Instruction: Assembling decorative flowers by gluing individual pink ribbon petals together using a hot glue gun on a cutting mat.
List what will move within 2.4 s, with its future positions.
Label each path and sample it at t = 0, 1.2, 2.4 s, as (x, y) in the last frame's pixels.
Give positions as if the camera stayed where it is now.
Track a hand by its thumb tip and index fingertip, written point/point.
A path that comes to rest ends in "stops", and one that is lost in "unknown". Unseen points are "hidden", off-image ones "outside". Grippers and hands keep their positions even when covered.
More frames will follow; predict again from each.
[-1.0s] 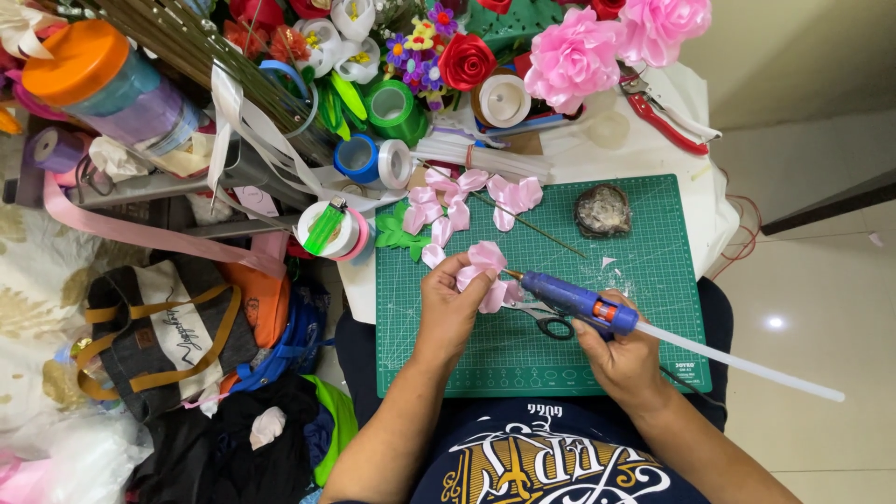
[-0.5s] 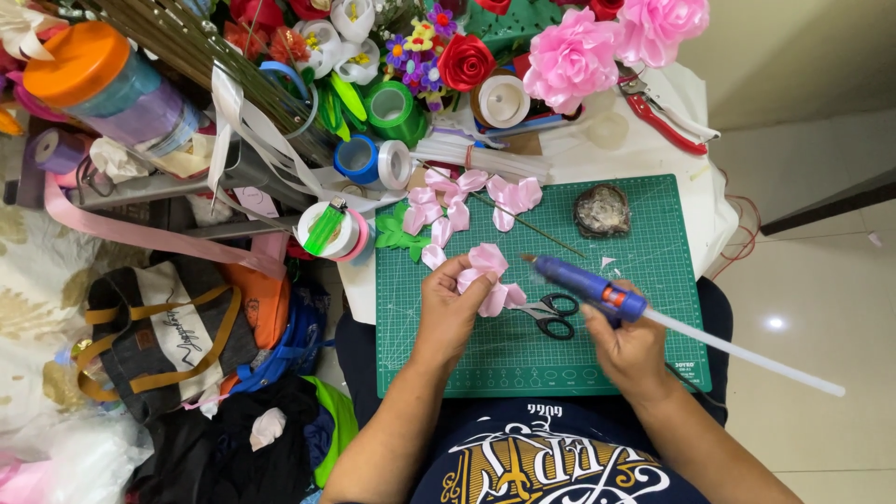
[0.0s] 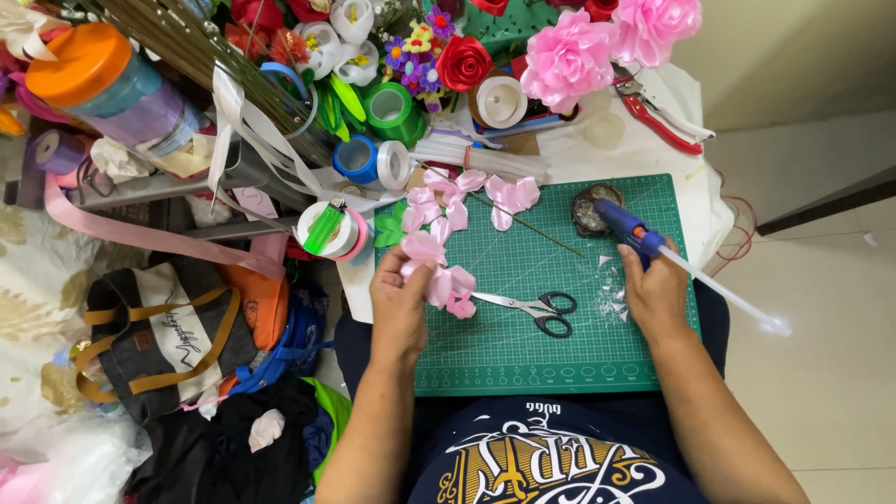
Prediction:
partly assembled pink ribbon flower: (421, 252) (438, 260) (479, 269)
single pink ribbon petal: (456, 214) (506, 239) (514, 256)
left hand: (432, 260)/(424, 245) (458, 268)/(454, 258) (489, 281)/(491, 263)
right hand: (624, 246)/(642, 243) (500, 243)/(507, 233) (503, 266)/(513, 253)

